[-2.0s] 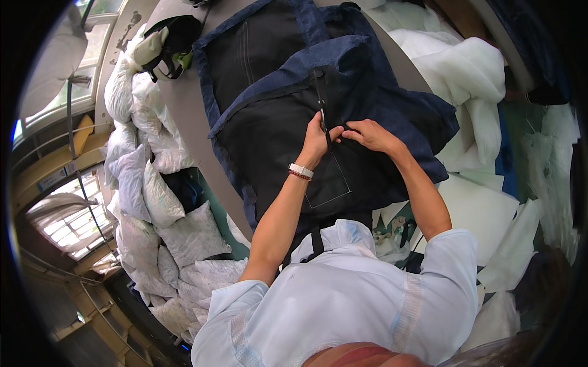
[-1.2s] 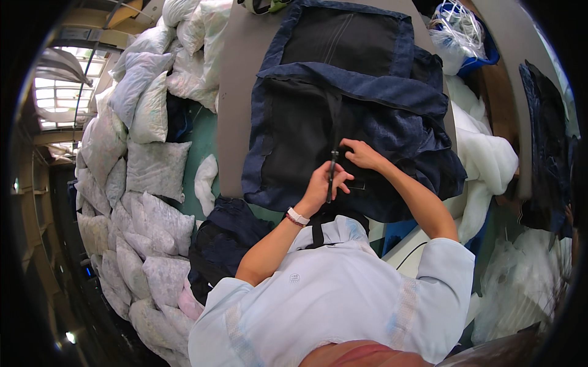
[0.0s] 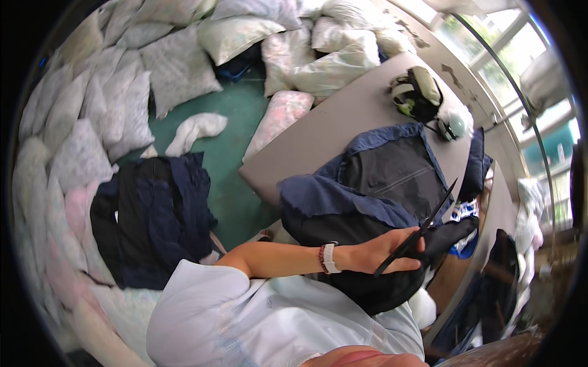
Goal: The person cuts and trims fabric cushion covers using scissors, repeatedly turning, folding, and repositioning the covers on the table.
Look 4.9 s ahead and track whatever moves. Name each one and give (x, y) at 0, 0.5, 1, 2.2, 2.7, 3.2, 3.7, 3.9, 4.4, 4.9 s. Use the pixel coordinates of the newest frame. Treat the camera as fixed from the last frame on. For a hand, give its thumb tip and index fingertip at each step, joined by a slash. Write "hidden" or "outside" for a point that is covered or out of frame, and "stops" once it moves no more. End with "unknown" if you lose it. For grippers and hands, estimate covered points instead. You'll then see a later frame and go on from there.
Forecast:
black-handled scissors: (418, 234) (223, 185) (353, 192) (311, 16) (294, 31) (283, 162) (322, 168) (325, 179) (347, 195) (276, 180)
navy and black cushion cover: (358, 234) (336, 227) (379, 233) (330, 200) (379, 215) (353, 266) (362, 248) (366, 249) (391, 248) (369, 249)
left hand: (417, 267)/(420, 251) (245, 188)/(245, 183) (364, 211)/(363, 195) (334, 39)/(345, 32) (304, 48)/(321, 46) (280, 175)/(282, 170) (319, 183)/(317, 175) (325, 196)/(327, 189) (362, 215)/(350, 200) (281, 215)/(274, 197)
right hand: (336, 247)/(335, 245) (385, 248)/(380, 243) (387, 209)/(388, 200) (323, 230)/(322, 225) (441, 282)/(439, 284) (405, 350)/(405, 350) (365, 218)/(367, 214) (333, 213)/(342, 206) (355, 229)/(363, 222) (391, 253)/(386, 256)

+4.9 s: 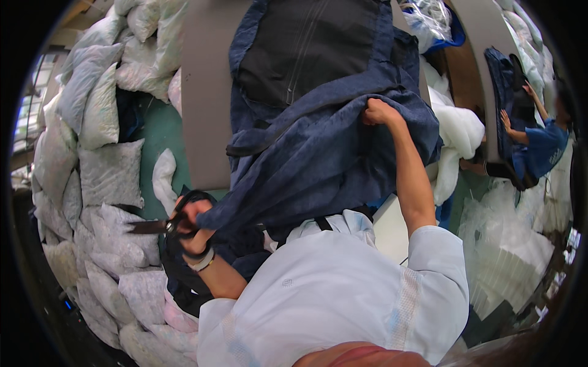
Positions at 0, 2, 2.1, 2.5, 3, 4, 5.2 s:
black-handled scissors: (175, 224) hidden hidden (274, 129) (285, 127) (259, 187) (147, 235)
navy and black cushion cover: (317, 161) (207, 276) (188, 212) stops
navy and black cushion cover: (312, 50) (315, 100) (317, 93) (321, 86) (326, 86) (276, 149) (312, 135)
left hand: (204, 235)/(188, 231) (259, 285)/(262, 286) (251, 251)/(252, 250) (290, 133)/(286, 137) (302, 128)/(297, 134) (273, 182)/(264, 182) (166, 225)/(156, 230)
right hand: (373, 115)/(371, 121) (362, 135)/(364, 134) (377, 137)/(380, 134) (346, 144)/(350, 129) (353, 129)/(358, 140) (283, 170)/(288, 152) (451, 54)/(452, 56)

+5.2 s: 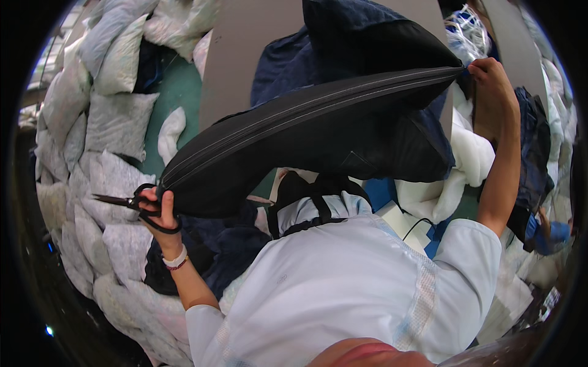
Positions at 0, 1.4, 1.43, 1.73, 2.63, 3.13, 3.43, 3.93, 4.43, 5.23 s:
black-handled scissors: (138, 204) (393, 102) (393, 101) (373, 86) (236, 105) (205, 114) (192, 101) (181, 102) (186, 102) (193, 94)
navy and black cushion cover: (326, 119) (365, 102) (365, 102) (348, 104) (314, 103) (321, 111) (320, 109) (316, 107) (313, 107) (317, 110)
left hand: (159, 196)/(148, 199) (401, 111)/(396, 109) (402, 111)/(397, 109) (367, 97)/(365, 94) (231, 119)/(227, 113) (206, 114)/(207, 121) (195, 97)/(188, 115) (190, 95)/(173, 116) (190, 103)/(177, 114) (184, 102)/(187, 102)
right hand: (472, 68)/(472, 70) (409, 120)/(415, 121) (409, 118)/(411, 121) (422, 109)/(417, 117) (241, 107)/(234, 125) (232, 112)/(223, 119) (216, 92)/(211, 96) (211, 100)/(207, 105) (204, 102)/(202, 110) (202, 100)/(203, 104)

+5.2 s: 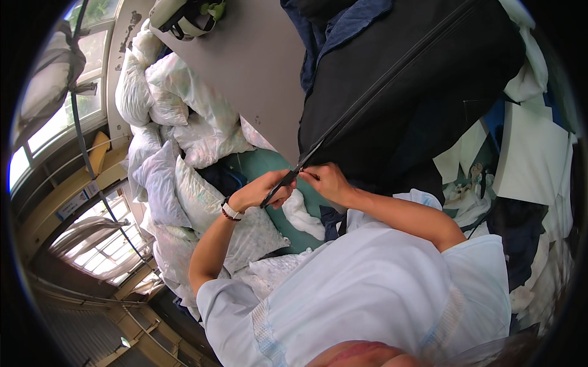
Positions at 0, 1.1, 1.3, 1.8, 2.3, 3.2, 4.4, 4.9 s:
black-handled scissors: (290, 176) (349, 58) (376, 17) outside (283, 155) (277, 149) (427, 135) (430, 116)
navy and black cushion cover: (404, 87) (417, 84) (412, 82) (406, 79) (419, 67) (393, 15) (420, 60) (415, 55)
left hand: (291, 190)/(293, 187) (348, 68)/(354, 82) (380, 20)/(384, 39) outside (288, 142)/(291, 149) (293, 143)/(288, 141) (438, 127)/(436, 132) (444, 108)/(439, 116)
right hand: (303, 171)/(306, 172) (297, 172)/(303, 177) (294, 176)/(298, 178) (313, 192)/(316, 190) outside/(491, 3) unknown

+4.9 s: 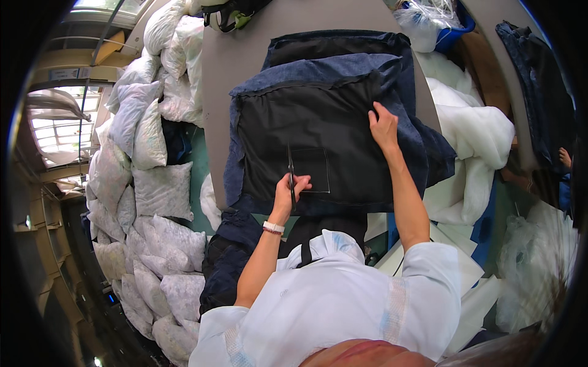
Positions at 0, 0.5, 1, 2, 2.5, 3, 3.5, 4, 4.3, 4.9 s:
black-handled scissors: (291, 177) (336, 114) (325, 182) (243, 158) (193, 220) (180, 201) (207, 196) (210, 212) (213, 218) (165, 139)
navy and black cushion cover: (322, 133) (327, 146) (307, 149) (275, 158) (249, 169) (255, 184) (271, 180) (269, 178) (261, 174) (291, 159)
left hand: (306, 177)/(301, 181) (344, 130)/(335, 125) (332, 184)/(323, 182) (254, 169)/(248, 162) (203, 215)/(199, 212) (182, 226)/(189, 207) (213, 225)/(216, 211) (217, 204)/(215, 203) (223, 205)/(220, 205) (178, 127)/(180, 130)
right hand: (370, 110)/(373, 101) (357, 148)/(363, 129) (323, 139)/(333, 123) (318, 128)/(318, 127) (233, 91)/(236, 90) (358, 168)/(361, 163) (486, 206)/(490, 185) (332, 142)/(334, 144) (290, 144)/(282, 134) (306, 173)/(309, 178)

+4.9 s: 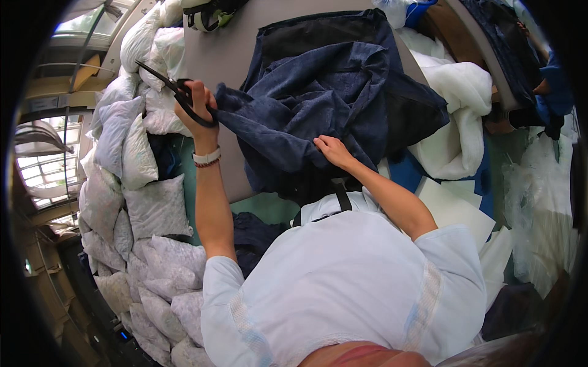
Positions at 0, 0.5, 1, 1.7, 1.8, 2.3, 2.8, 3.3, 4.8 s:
black-handled scissors: (182, 94) (61, 122) (59, 166) (185, 163) (216, 128) (264, 109) (228, 114) (201, 156) (229, 164)
navy and black cushion cover: (308, 115) (295, 107) (282, 114) (351, 135) (354, 136) (358, 138) (348, 116) (349, 112) (340, 114)
left hand: (199, 78)/(197, 85) (66, 93)/(70, 110) (61, 132)/(68, 146) (199, 141)/(200, 143) (235, 121)/(229, 123) (259, 124)/(253, 122) (243, 125)/(247, 121) (215, 140)/(221, 142) (239, 166)/(227, 162)
right hand: (317, 139)/(319, 145) (393, 169)/(394, 167) (362, 157)/(358, 158) (483, 159)/(483, 163) (470, 157)/(470, 159) (432, 169)/(433, 167) (279, 145)/(278, 126) (307, 104)/(318, 84) (343, 83)/(345, 82)

